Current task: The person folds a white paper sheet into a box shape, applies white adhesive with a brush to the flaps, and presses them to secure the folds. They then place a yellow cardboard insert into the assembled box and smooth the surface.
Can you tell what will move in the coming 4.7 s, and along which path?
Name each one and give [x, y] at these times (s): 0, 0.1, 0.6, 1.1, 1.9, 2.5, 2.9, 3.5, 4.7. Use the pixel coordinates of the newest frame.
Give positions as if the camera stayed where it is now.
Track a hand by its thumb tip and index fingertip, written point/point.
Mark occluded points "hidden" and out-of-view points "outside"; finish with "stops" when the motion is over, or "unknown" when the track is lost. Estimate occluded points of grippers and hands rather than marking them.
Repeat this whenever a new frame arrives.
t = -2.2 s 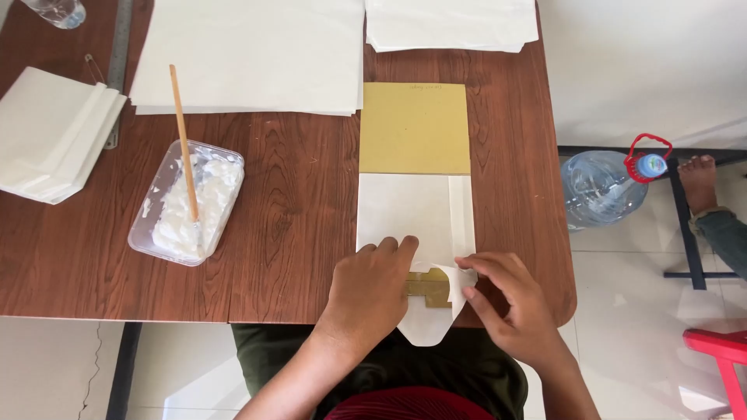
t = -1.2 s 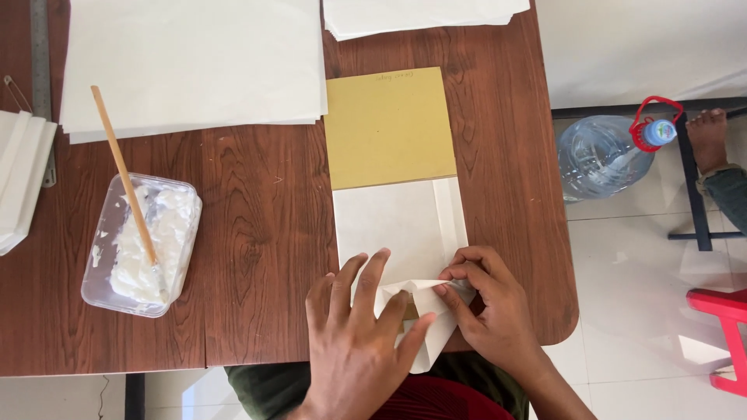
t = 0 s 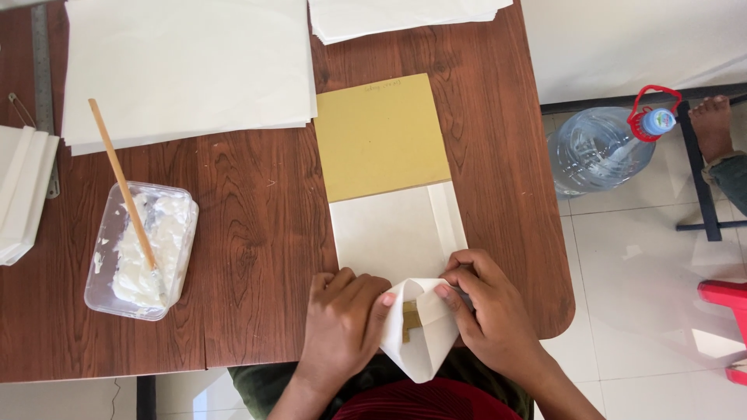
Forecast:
white folded paper bag: [403, 257] [404, 259] [402, 259] [402, 261] [401, 255] [400, 259] [399, 260] [394, 234] [392, 241]
yellow cardboard insert: [382, 138] [384, 139] [385, 134] [384, 141] [383, 137] [379, 136] [378, 134] [372, 108] [376, 109]
left hand: [389, 293]/[387, 300] [398, 291]/[383, 306] [395, 265]/[381, 280] [396, 256]/[396, 263] [393, 294]/[403, 257] [409, 308]/[392, 246] [399, 295]/[389, 242] [418, 363]/[402, 233] [381, 276]/[396, 210]
right hand: [443, 286]/[444, 292] [446, 288]/[447, 292] [434, 282]/[436, 274] [420, 266]/[428, 270] [413, 254]/[421, 255] [424, 302]/[412, 284] [427, 305]/[411, 276] [412, 317]/[404, 247] [413, 309]/[401, 254]

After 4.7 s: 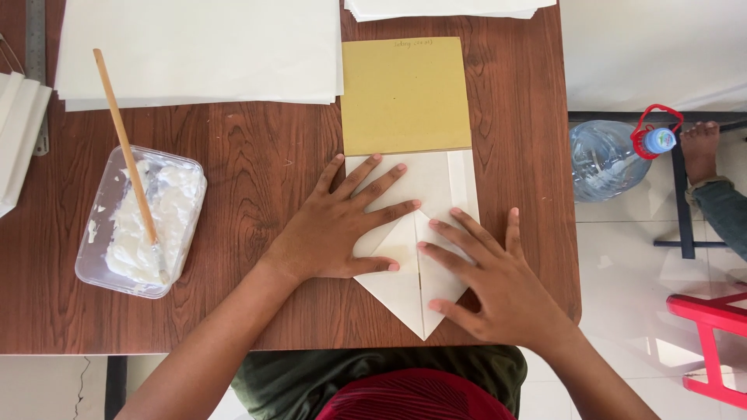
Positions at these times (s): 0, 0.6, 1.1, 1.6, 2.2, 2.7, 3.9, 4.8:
white folded paper bag: [412, 233] [412, 235] [413, 238] [412, 237] [414, 251] [406, 243] [401, 232] [412, 229]
wooden glue brush: [127, 152] [127, 152] [127, 152] [127, 152] [127, 152] [97, 106] [39, 58] [557, 147]
left hand: [398, 268]/[418, 202] [393, 242]/[416, 199] [390, 238]/[420, 209] [389, 239]/[410, 202] [404, 243]/[391, 236] [400, 253]/[392, 226] [394, 263]/[387, 250] [400, 291]/[382, 257]
right hand: [429, 304]/[420, 248] [434, 318]/[433, 275] [466, 292]/[469, 263] [503, 245]/[497, 226] [129, 110]/[166, 133] [52, 86]/[83, 101] outside/[57, 74] [566, 134]/[553, 146]

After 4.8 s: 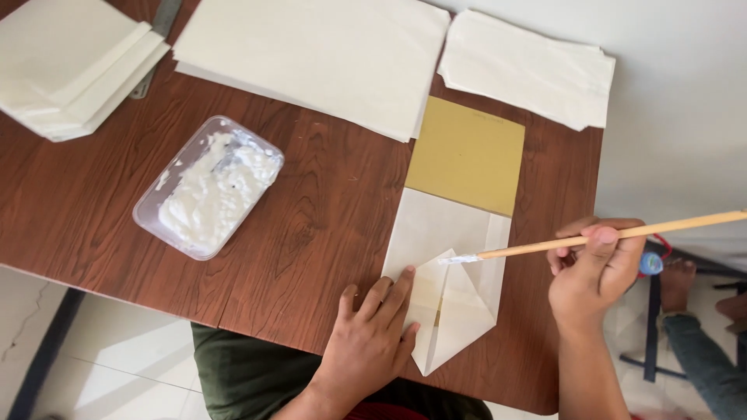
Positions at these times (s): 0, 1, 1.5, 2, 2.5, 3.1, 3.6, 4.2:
wooden glue brush: [595, 238] [604, 252] [600, 262] [607, 254] [611, 250] [616, 259] [615, 262] [622, 261]
left hand: [417, 325]/[408, 289] [455, 313]/[415, 280] [453, 313]/[425, 292] [452, 313]/[424, 294] [452, 313]/[422, 297] stops
right hand: [610, 230]/[593, 236] [578, 246]/[568, 252] [628, 254]/[606, 258] [616, 243]/[601, 250] [610, 241]/[596, 250] [635, 253]/[609, 256] [644, 257]/[613, 259] [645, 254]/[613, 260]

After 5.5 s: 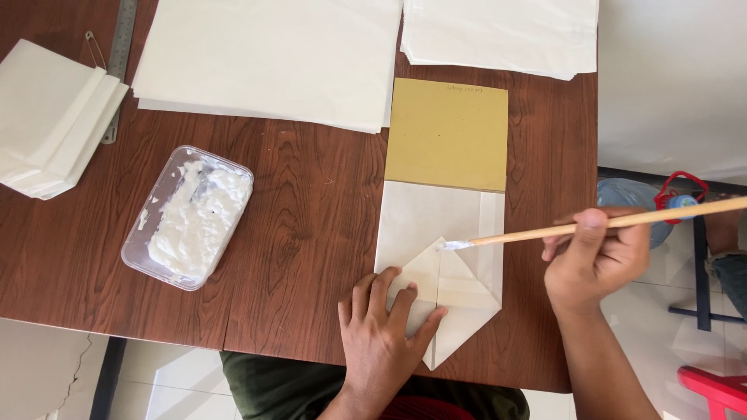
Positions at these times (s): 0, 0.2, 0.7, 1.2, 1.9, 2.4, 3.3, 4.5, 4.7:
white folded paper bag: [440, 265] [439, 266] [440, 263] [434, 271] [410, 257] [409, 282] [432, 286] stops
yellow cardboard insert: [447, 135] [447, 135] [447, 135] [447, 135] [447, 135] [447, 135] [447, 135] [448, 155] [451, 156]
wooden glue brush: [595, 224] [585, 231] [579, 235] [477, 237] [179, 132] [188, 157] stops
left hand: [444, 305]/[413, 294] [443, 306]/[413, 293] [445, 307]/[414, 294] [435, 323]/[404, 315] [420, 309]/[411, 303] [396, 319]/[393, 326] [398, 297]/[402, 281] [405, 292]/[410, 290] [401, 290]/[409, 287]
right hand: [597, 211]/[588, 223] [565, 222]/[556, 235] [582, 223]/[577, 232] [526, 239]/[524, 218] [134, 138]/[167, 155] [234, 185]/[261, 192] [474, 306]/[470, 295] [463, 308]/[459, 293] [461, 308]/[452, 302]

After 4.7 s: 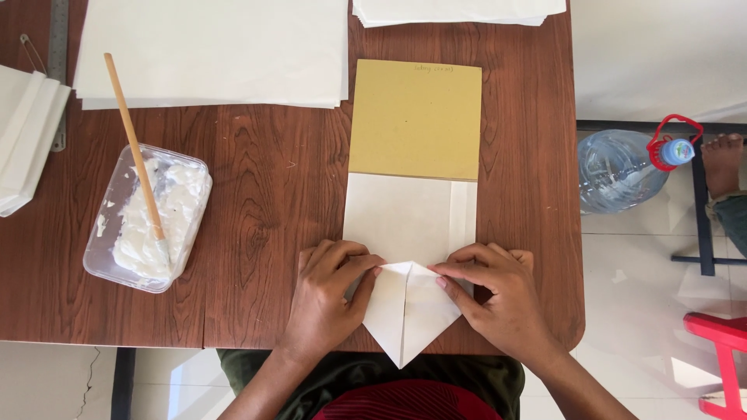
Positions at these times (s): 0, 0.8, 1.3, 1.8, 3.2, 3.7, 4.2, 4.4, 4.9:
white folded paper bag: [409, 257] [407, 260] [405, 263] [404, 266] [403, 266] [400, 266] [402, 266] [400, 268] [400, 272]
yellow cardboard insert: [416, 120] [418, 123] [409, 126] [409, 127] [403, 127] [401, 129] [408, 132] [406, 132] [405, 140]
left hand: [374, 266]/[382, 263] [372, 276]/[382, 277] [362, 282]/[376, 284] [363, 282]/[376, 284] [363, 285]/[374, 287] [364, 287]/[371, 287] [362, 309]/[375, 289] [394, 356]/[400, 313] [379, 348]/[388, 311]
right hand: [439, 279]/[429, 273] [441, 282]/[432, 288] [438, 287]/[432, 292] [428, 287]/[425, 290] [424, 291]/[428, 311] [414, 301]/[417, 304] [410, 345]/[417, 307] [407, 353]/[417, 306] [413, 364]/[413, 308]

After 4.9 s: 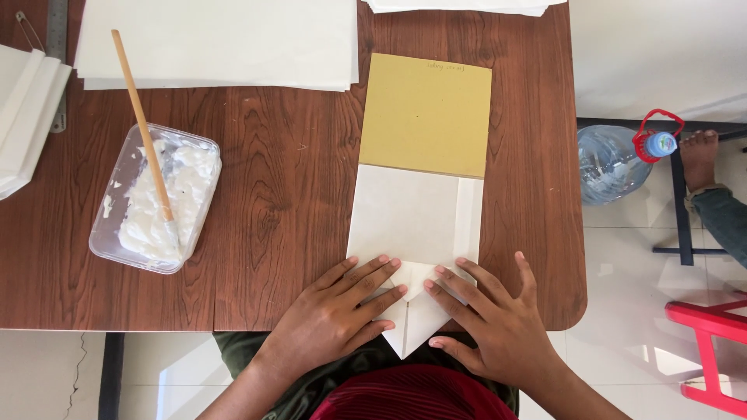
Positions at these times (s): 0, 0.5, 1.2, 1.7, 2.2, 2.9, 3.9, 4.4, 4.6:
white folded paper bag: [413, 251] [413, 252] [413, 241] [413, 227] [399, 256] [385, 243] [399, 248] [401, 248] [394, 256]
yellow cardboard insert: [426, 115] [422, 123] [395, 119] [356, 126] stops
wooden glue brush: [144, 133] [144, 133] [144, 133] [144, 133] [144, 133] [144, 133] [134, 104] [194, 104] [242, 95]
clear plastic tub of white glue: [155, 198] [155, 198] [155, 198] [155, 198] [155, 198] [205, 209] [227, 223] stops
left hand: [396, 323]/[403, 288] [374, 304]/[395, 275] [401, 329]/[407, 282] [412, 330]/[412, 273] [394, 332]/[393, 271] [384, 327]/[384, 276] [403, 349]/[400, 279] [402, 339]/[399, 277] [403, 343]/[392, 278]
right hand: [428, 339]/[427, 285] [407, 341]/[409, 288] [431, 329]/[425, 281] [450, 282]/[436, 267] [216, 161]/[238, 152] [271, 173]/[277, 171] [115, 106]/[156, 111] [175, 111]/[209, 110] [218, 91]/[262, 101]

